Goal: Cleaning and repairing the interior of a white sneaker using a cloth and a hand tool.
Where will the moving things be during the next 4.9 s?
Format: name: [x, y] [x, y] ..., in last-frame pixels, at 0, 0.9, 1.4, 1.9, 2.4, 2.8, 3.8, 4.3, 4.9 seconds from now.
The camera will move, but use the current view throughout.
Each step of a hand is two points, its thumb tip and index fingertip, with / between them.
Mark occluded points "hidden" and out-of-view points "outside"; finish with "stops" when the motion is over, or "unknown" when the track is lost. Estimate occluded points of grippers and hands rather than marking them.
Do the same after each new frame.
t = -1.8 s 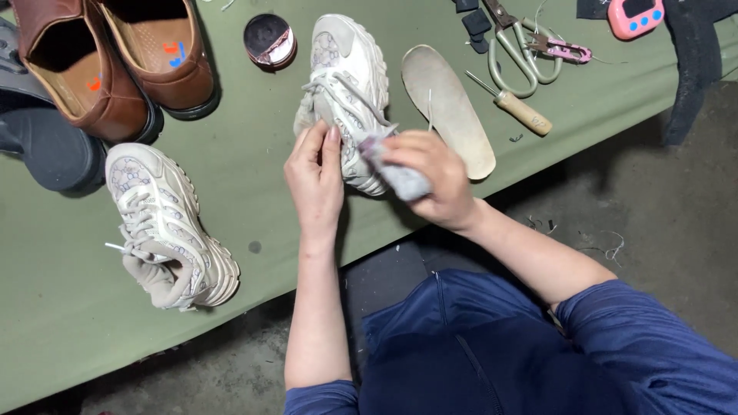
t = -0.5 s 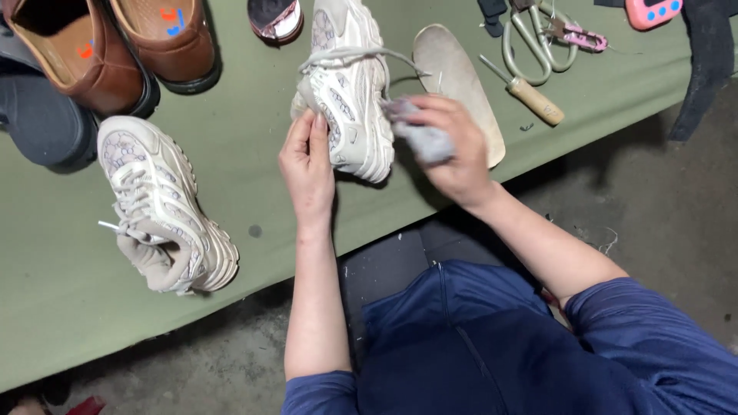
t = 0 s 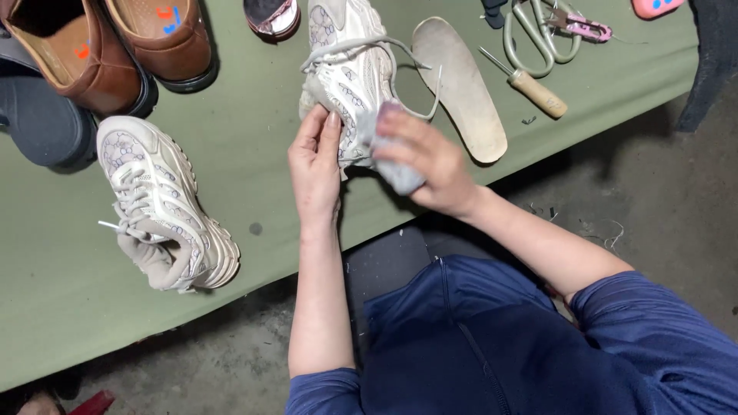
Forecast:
white sneaker with loose laces: [349, 78] [379, 69] [386, 64] [410, 73] [377, 54] [279, 80] [361, 104] [347, 99] [369, 98]
grey and pink cloth: [390, 156] [432, 175] [434, 162] [514, 122] [396, 155] [653, 38] [587, 43] stops
left hand: [333, 113]/[334, 93] [370, 132]/[359, 92] [404, 136]/[407, 112] [402, 85]/[384, 88] [350, 80]/[343, 82] [233, 90]/[232, 89] [375, 187]/[386, 162] [360, 149]/[319, 99] [358, 153]/[335, 97]
right hand: [400, 180]/[379, 155] [446, 187]/[418, 166] [438, 167]/[434, 149] [501, 148]/[500, 106] [402, 171]/[383, 139] [637, 39]/[669, 6] [412, 129]/[406, 111] [363, 110]/[359, 104] [355, 10]/outside

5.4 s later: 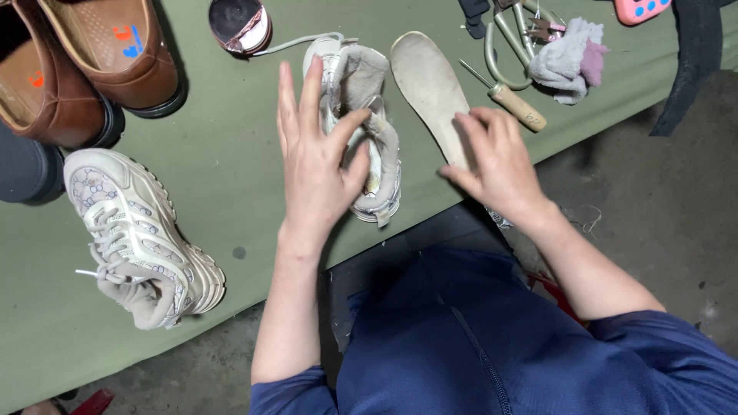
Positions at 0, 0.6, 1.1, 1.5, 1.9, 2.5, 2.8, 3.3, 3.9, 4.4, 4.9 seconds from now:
white sneaker with loose laces: [362, 127] [350, 134] [349, 133] [335, 133] [316, 137] [296, 142] [312, 132] [315, 136] [322, 136] [325, 136] [317, 135]
beige insole: [436, 98] [451, 100] [477, 109] [488, 99] [474, 105] [397, 104] [385, 104] stops
wooden-handled awl: [509, 100] [509, 100] [509, 100] [509, 100] [509, 100] [509, 100] [509, 100] [480, 119] [418, 165] [416, 164] [423, 165]
left hand: [357, 143]/[367, 114] [314, 133]/[329, 79] [311, 133]/[314, 79] [291, 137]/[274, 88] [288, 141]/[235, 94] [307, 192]/[272, 170] [332, 177]/[286, 134] [332, 181]/[288, 144] [333, 188]/[291, 157] [340, 189]/[298, 156] [333, 182]/[288, 142]
right hand: [440, 167]/[459, 116] [479, 148]/[479, 127] [516, 131]/[515, 126] [543, 111]/[542, 111] [526, 115]/[524, 112] [416, 176]/[421, 140] [467, 137]/[481, 105] [483, 132]/[480, 98] [420, 172]/[408, 151] [420, 168]/[408, 149] [428, 168]/[417, 144]

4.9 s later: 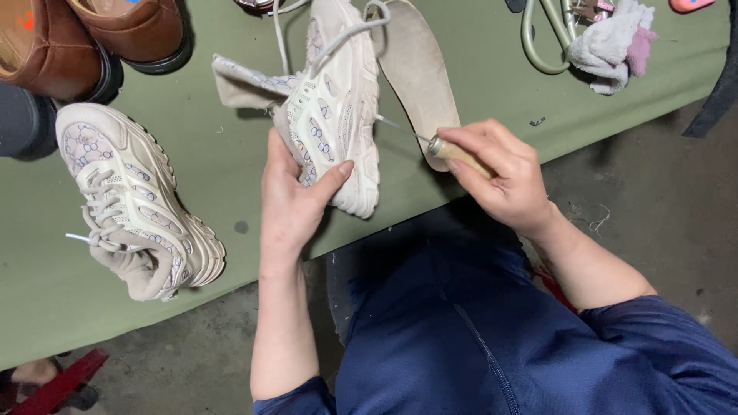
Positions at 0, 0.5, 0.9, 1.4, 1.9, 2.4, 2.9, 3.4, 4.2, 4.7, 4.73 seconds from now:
white sneaker with loose laces: [334, 110] [348, 105] [370, 102] [345, 97] [341, 110] [341, 113] [345, 112] [344, 110] [345, 111] [354, 107] [356, 108]
wooden-handled awl: [447, 151] [454, 124] [442, 122] [475, 101] [446, 146] [374, 94] [363, 73] [351, 69] [352, 74] [353, 78] [359, 76]
left hand: [348, 162]/[302, 115] [416, 182]/[379, 114] [341, 75]/[345, 39] [304, 73]/[307, 72] [334, 117]/[295, 85] [321, 65]/[318, 67] [321, 64]/[321, 61] [320, 62]/[321, 67] [326, 60]/[327, 56] [344, 90]/[333, 69] [345, 101]/[338, 71]
right hand: [452, 155]/[444, 127] [429, 162]/[456, 91] [428, 148]/[438, 92] [463, 115]/[472, 67] [449, 142]/[439, 112] [401, 80]/[408, 87] [383, 69]/[406, 76] [382, 63]/[404, 70] [385, 65]/[399, 68] [394, 85]/[390, 68] [397, 85]/[393, 69]

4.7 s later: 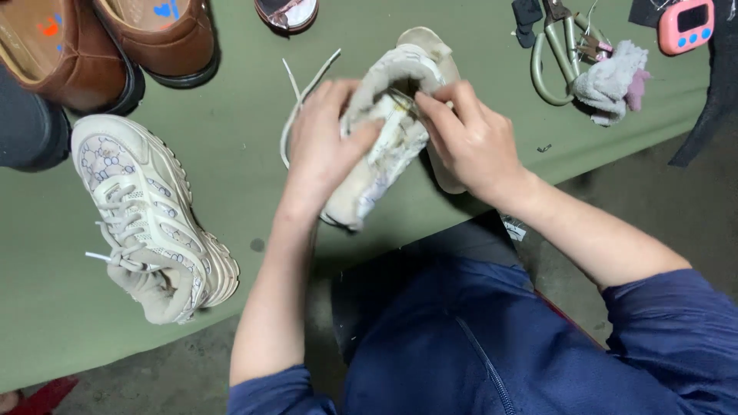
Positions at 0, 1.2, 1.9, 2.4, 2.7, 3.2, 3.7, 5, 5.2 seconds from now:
white sneaker with loose laces: [384, 129] [433, 146] [421, 147] [401, 151] [397, 149] [391, 149] [392, 149] [401, 161] [396, 159]
wooden-handled awl: [409, 101] [469, 144] [458, 131] [414, 110] [417, 116] hidden hidden [408, 117] [397, 117]
left hand: [375, 122]/[367, 94] [415, 182]/[430, 130] [407, 174]/[411, 121] [385, 170]/[374, 123] [374, 153]/[375, 128] [367, 152]/[368, 129] [369, 150]/[368, 129] [386, 166]/[369, 130] [383, 163]/[366, 136]
right hand: [426, 109]/[423, 94] [468, 158]/[470, 133] [467, 134]/[460, 119] [452, 113]/[416, 101] [458, 120]/[419, 106] [445, 113]/[411, 109] [442, 118]/[412, 116] [433, 136]/[429, 117] [423, 127]/[418, 112]

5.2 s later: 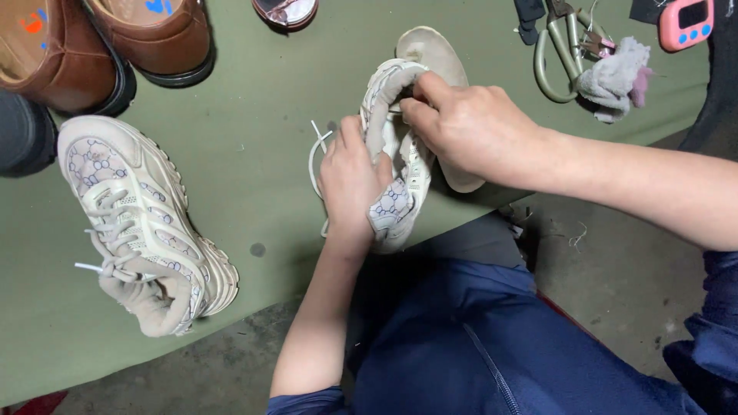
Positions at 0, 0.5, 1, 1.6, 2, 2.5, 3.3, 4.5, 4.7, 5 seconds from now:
white sneaker with loose laces: [394, 156] [397, 150] [395, 149] [398, 163] [384, 147] [428, 160] [456, 188] [456, 182] [453, 183] [429, 168]
wooden-handled awl: [397, 112] hidden hidden [405, 116] [468, 119] [478, 141] [497, 194] [492, 190] [485, 187] [444, 146]
left hand: [382, 160]/[364, 132] [368, 142]/[364, 121] [361, 139]/[360, 118] [374, 158]/[364, 124] [360, 132]/[358, 125] [401, 192]/[395, 143] [439, 190]/[447, 175] [444, 187]/[449, 171] [440, 184]/[444, 168] [408, 177]/[402, 145]
right hand: [423, 122]/[418, 106] [425, 124]/[403, 111] [418, 131]/[400, 117] [433, 125]/[426, 119] [493, 139]/[485, 108] [480, 170]/[478, 141] [500, 198]/[499, 179] [491, 194]/[489, 172] [484, 192]/[483, 170] [456, 159]/[450, 146]

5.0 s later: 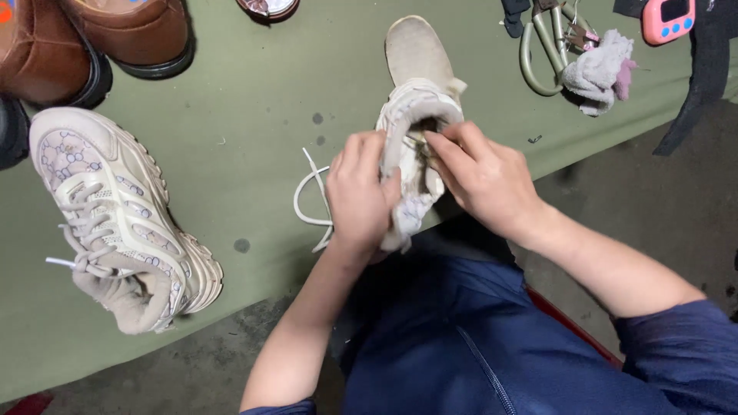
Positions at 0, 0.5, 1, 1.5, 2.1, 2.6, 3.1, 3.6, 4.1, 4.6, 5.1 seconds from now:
white sneaker with loose laces: [411, 161] [379, 152] [380, 140] [390, 151] [406, 172] [387, 175] [377, 157] [369, 157] [366, 157] [359, 141] [372, 141]
beige insole: [420, 60] [420, 60] [420, 60] [420, 60] [420, 60] [420, 60] [420, 60] [420, 60] [420, 60] [420, 60] [477, 96]
wooden-handled awl: [424, 138] [380, 122] [374, 107] [438, 157] [506, 82] [524, 112] stops
left hand: [390, 171]/[383, 139] [356, 144]/[350, 129] [355, 133]/[344, 120] [362, 152]/[358, 133] [421, 180]/[439, 182] [466, 274]/[478, 253] [404, 182]/[388, 151] [399, 178]/[384, 150] [403, 174]/[380, 145] [420, 182]/[391, 153] [399, 183]/[378, 142]
right hand: [436, 152]/[430, 139] [410, 132]/[398, 122] [389, 117]/[390, 106] [473, 168]/[455, 150] [496, 98]/[510, 56] [428, 197]/[452, 117] [413, 201]/[448, 129] [407, 210]/[433, 141] [405, 207]/[425, 143] [419, 201]/[430, 140] [491, 125]/[494, 93]

